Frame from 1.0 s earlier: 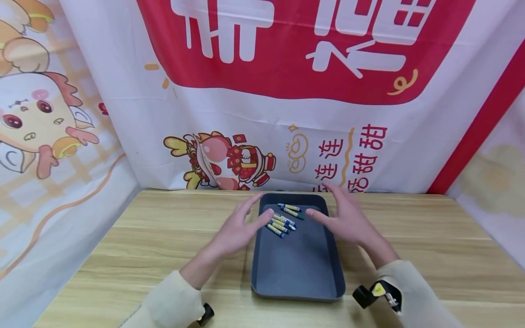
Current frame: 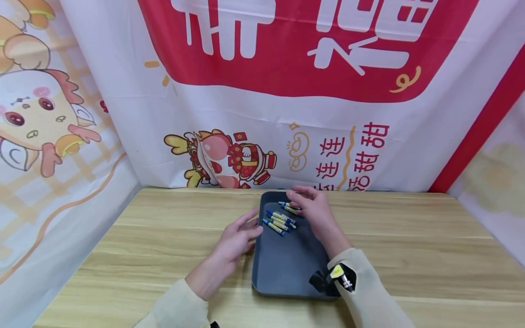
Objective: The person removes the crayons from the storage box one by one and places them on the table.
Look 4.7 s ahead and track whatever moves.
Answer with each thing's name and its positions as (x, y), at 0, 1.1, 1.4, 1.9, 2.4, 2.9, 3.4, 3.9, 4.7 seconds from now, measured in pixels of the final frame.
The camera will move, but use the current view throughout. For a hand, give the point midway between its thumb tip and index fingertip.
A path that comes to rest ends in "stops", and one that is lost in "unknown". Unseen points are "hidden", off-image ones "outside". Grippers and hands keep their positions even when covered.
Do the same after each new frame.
blue crayon with yellow wrapper: (279, 215) (279, 215) (279, 215) (279, 215) (279, 215) (280, 215) (279, 215) (280, 211) (282, 204)
right hand: (286, 188) (283, 207) (282, 210) (281, 216) (281, 217) (281, 218) (281, 217) (282, 212) (285, 205)

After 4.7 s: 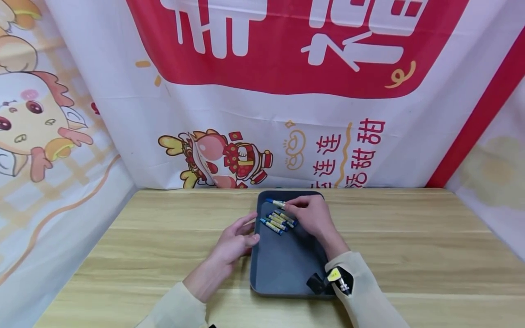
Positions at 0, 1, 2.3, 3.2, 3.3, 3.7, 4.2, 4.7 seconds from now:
blue crayon with yellow wrapper: (278, 203) (316, 187) (337, 205) stops
right hand: (282, 205) (319, 189) (338, 205) (337, 210) (337, 210) (336, 210) (335, 201) (328, 190)

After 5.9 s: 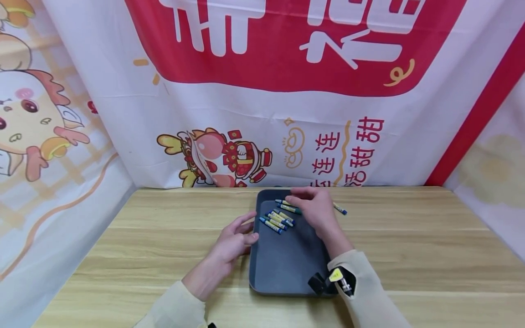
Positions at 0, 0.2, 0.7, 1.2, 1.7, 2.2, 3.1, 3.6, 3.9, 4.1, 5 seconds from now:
blue crayon with yellow wrapper: (286, 202) (286, 202) (286, 202) (286, 202) (284, 205) (287, 208) (286, 197) (286, 195) (288, 194) (292, 191) (334, 190)
right hand: (285, 192) (284, 191) (284, 197) (285, 201) (282, 205) (282, 208) (283, 198) (283, 196) (285, 194) (290, 192) (329, 188)

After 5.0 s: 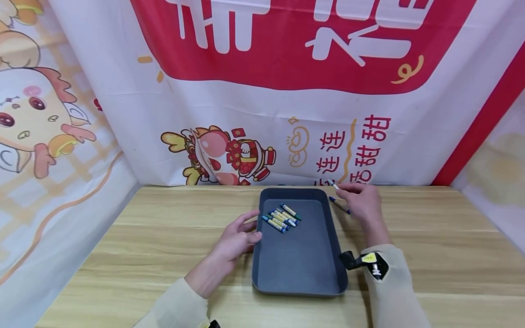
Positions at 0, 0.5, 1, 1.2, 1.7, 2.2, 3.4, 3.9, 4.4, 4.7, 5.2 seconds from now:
blue crayon with yellow wrapper: (339, 190) (352, 194) (352, 200) (351, 200) (349, 202) (348, 202) (345, 203) (344, 203) (344, 203) stops
right hand: (333, 188) (348, 194) (348, 198) (347, 199) (346, 200) (344, 201) (342, 200) (339, 201) (340, 201) (339, 195) (323, 183)

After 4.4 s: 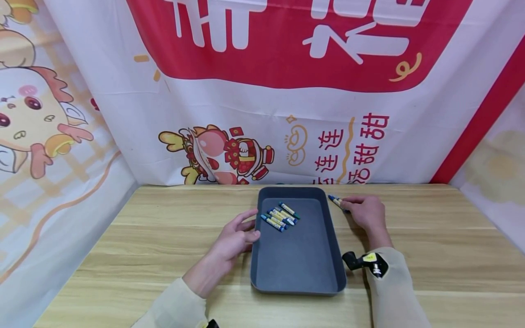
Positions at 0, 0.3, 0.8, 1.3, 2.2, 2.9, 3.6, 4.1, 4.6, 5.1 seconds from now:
right hand: (338, 200) (337, 193) (321, 181) (292, 181) (285, 197) (286, 205) (285, 212) (285, 213) (286, 210) (286, 203)

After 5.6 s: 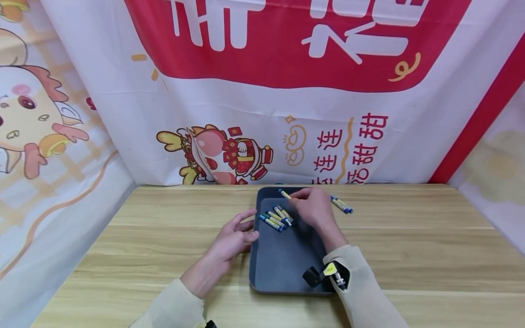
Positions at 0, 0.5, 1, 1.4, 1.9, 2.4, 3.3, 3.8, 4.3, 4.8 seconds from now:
dark green crayon with yellow wrapper: (287, 197) (308, 189) (332, 183) (346, 185) (352, 192) (346, 200) stops
right hand: (286, 198) (307, 188) (330, 184) (344, 187) (348, 194) (343, 199) (343, 202) (343, 202) (344, 200) (345, 197)

